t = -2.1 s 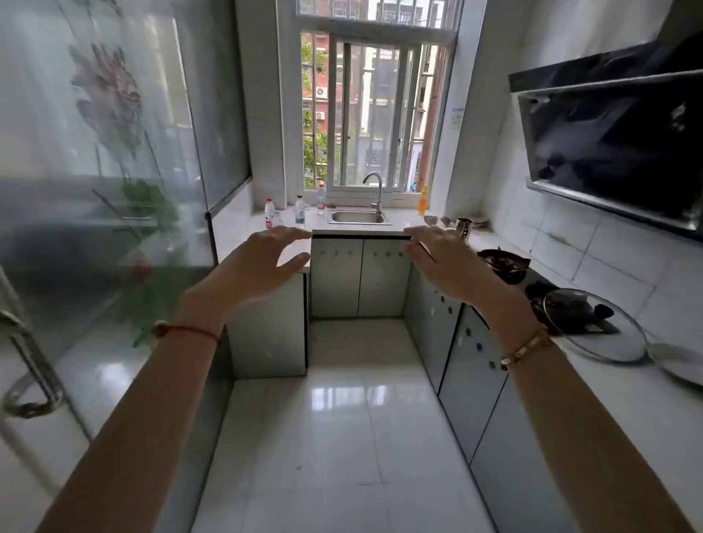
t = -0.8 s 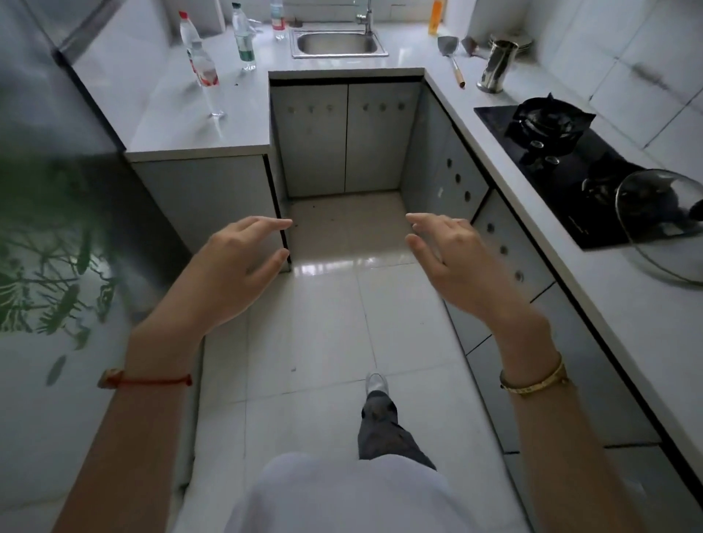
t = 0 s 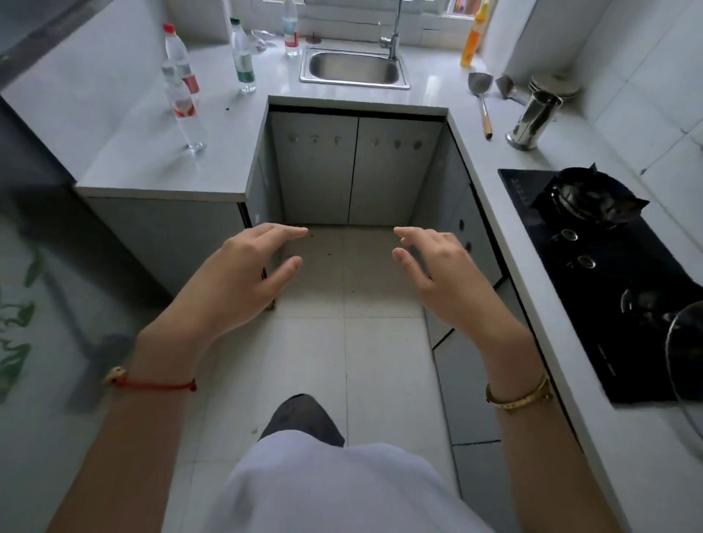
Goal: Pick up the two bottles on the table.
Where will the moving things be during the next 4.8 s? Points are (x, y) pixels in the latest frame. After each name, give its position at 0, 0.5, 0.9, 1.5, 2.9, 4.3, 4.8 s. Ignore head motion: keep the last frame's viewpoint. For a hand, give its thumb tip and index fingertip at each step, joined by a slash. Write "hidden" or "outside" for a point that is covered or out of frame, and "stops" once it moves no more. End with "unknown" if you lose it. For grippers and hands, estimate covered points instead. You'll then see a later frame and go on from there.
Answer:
clear bottle with white cap: (183, 109) (183, 109) (183, 109) (183, 109) (183, 109) (182, 79) (185, 76)
left hand: (299, 261)/(306, 228) (272, 149)/(277, 131) (256, 84)/(263, 77) (250, 63)/(251, 56) (183, 48)/(172, 33) (174, 46)/(176, 38) (177, 41)/(179, 33)
right hand: (399, 250)/(397, 229) (341, 143)/(340, 137) (316, 85)/(317, 83) (295, 61)/(294, 62) (215, 24)/(207, 28) (173, 31)/(163, 25) (184, 33)/(177, 27)

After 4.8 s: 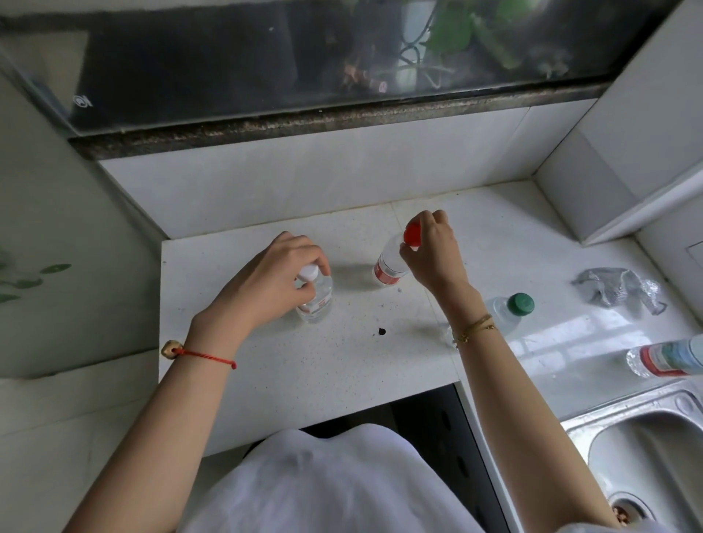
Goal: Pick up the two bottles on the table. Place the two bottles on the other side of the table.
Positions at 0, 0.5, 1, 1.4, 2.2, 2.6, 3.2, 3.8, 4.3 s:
clear bottle with white cap: (313, 295) (337, 322) (371, 355) (369, 423) outside outside outside outside hidden
red-capped bottle with red label: (394, 258) (421, 325) (449, 397) (429, 510) outside outside outside outside hidden
left hand: (306, 283)/(325, 277) (331, 312)/(353, 307) (370, 363)/(392, 361) (362, 439)/(383, 450) outside outside unknown
right hand: (407, 246)/(413, 229) (432, 319)/(440, 294) (458, 410)/(471, 380) outside/(460, 524) outside outside unknown

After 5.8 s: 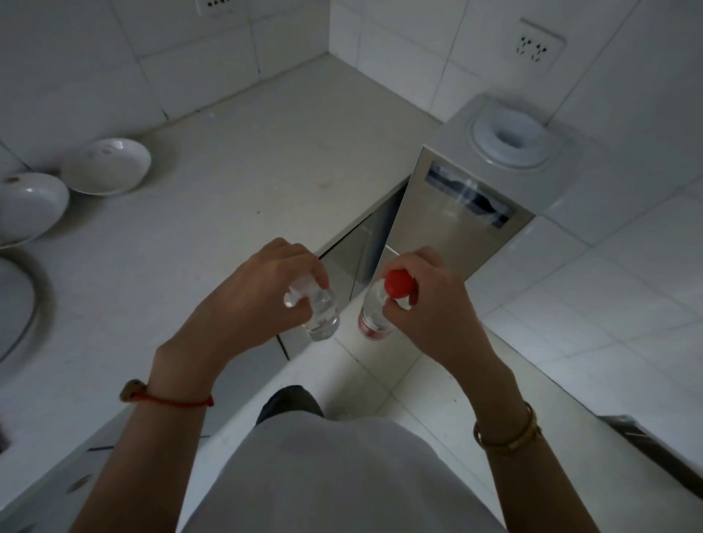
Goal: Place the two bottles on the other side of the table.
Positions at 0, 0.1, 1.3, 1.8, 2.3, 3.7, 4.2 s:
clear bottle with white cap: (317, 312) (332, 296) (348, 127) (350, 89) (338, 35) (324, 12) (325, 11)
red-capped bottle with red label: (378, 309) (389, 294) (381, 136) (375, 94) (358, 40) (334, 13) (336, 3)
left hand: (307, 304)/(323, 290) (323, 287)/(338, 271) (350, 112)/(358, 100) (350, 73)/(357, 62) (337, 22)/(344, 14) outside outside
right hand: (380, 305)/(386, 274) (394, 289)/(398, 257) (384, 121)/(383, 98) (377, 77)/(372, 57) (360, 23)/(354, 8) outside outside

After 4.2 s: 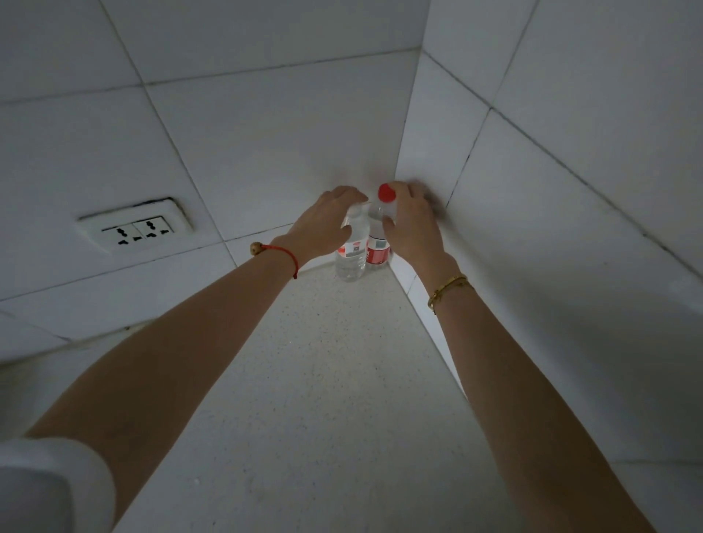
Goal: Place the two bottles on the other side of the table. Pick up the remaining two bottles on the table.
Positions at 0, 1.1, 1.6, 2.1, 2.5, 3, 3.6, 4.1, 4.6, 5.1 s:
clear bottle with white cap: (351, 246) (342, 261) (342, 261) hidden hidden hidden hidden hidden hidden hidden
red-capped bottle with red label: (380, 231) (373, 255) (373, 255) hidden hidden hidden hidden hidden hidden hidden
left hand: (344, 224)/(363, 196) (117, 518)/(126, 436) outside unknown
right hand: (387, 218)/(391, 188) (242, 440)/(253, 376) outside unknown

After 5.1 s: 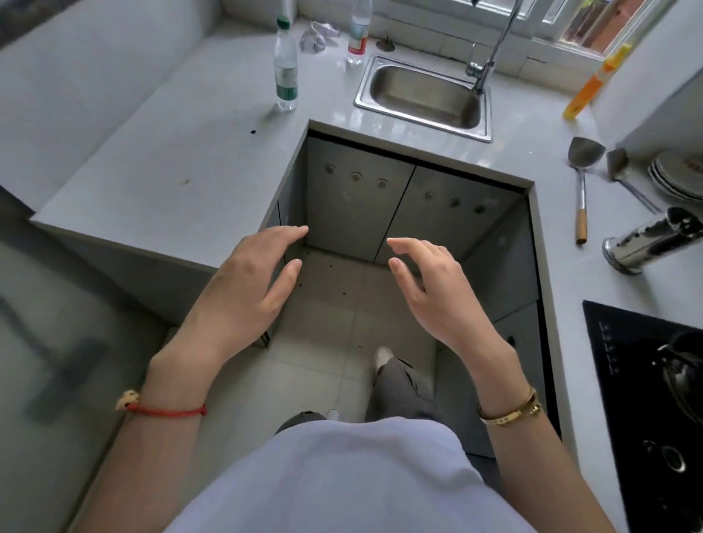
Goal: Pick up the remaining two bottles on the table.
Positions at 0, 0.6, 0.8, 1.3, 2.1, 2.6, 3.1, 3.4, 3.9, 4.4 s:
green-capped bottle with green label: (286, 66) (286, 66) (286, 66) (286, 66) (286, 66) (286, 66) (286, 66) (285, 73) (294, 57) (314, 24)
left hand: (296, 263)/(307, 228) (285, 193)/(294, 168) (283, 150)/(293, 128) (293, 104)/(302, 85) (318, 47)/(322, 30) (314, 2)/outside (302, 5)/outside (287, 27)/(293, 20) (299, 14)/(307, 7) outside
right hand: (395, 262)/(389, 242) (346, 197)/(341, 186) (341, 160)/(340, 150) (349, 115)/(348, 108) (360, 52)/(357, 49) (361, 10)/(356, 6) (362, 2)/outside (357, 1)/outside outside/(346, 0) outside

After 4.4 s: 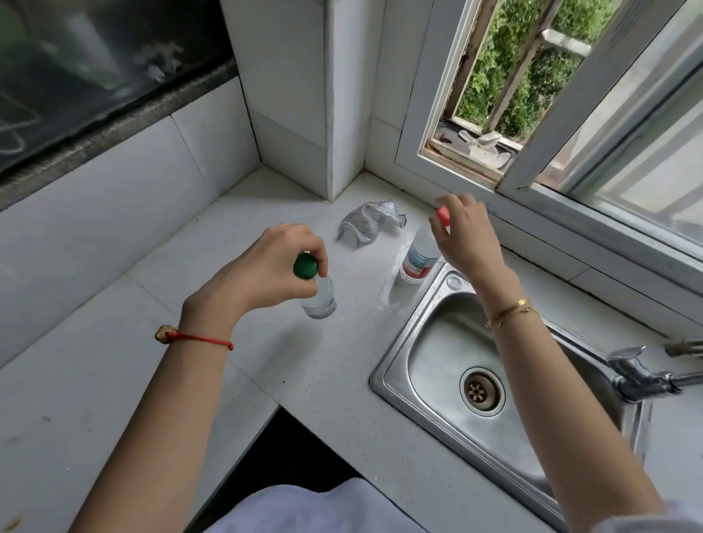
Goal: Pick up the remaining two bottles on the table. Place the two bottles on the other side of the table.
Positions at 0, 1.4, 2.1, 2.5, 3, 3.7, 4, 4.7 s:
green-capped bottle with green label: (315, 289) (339, 365) (384, 516) outside outside hidden hidden hidden
red-capped bottle with blue and red label: (423, 249) (427, 366) outside outside outside hidden hidden hidden
left hand: (306, 282)/(322, 276) (335, 369)/(352, 370) outside outside unknown
right hand: (434, 216)/(440, 202) (447, 378)/(447, 358) outside outside unknown

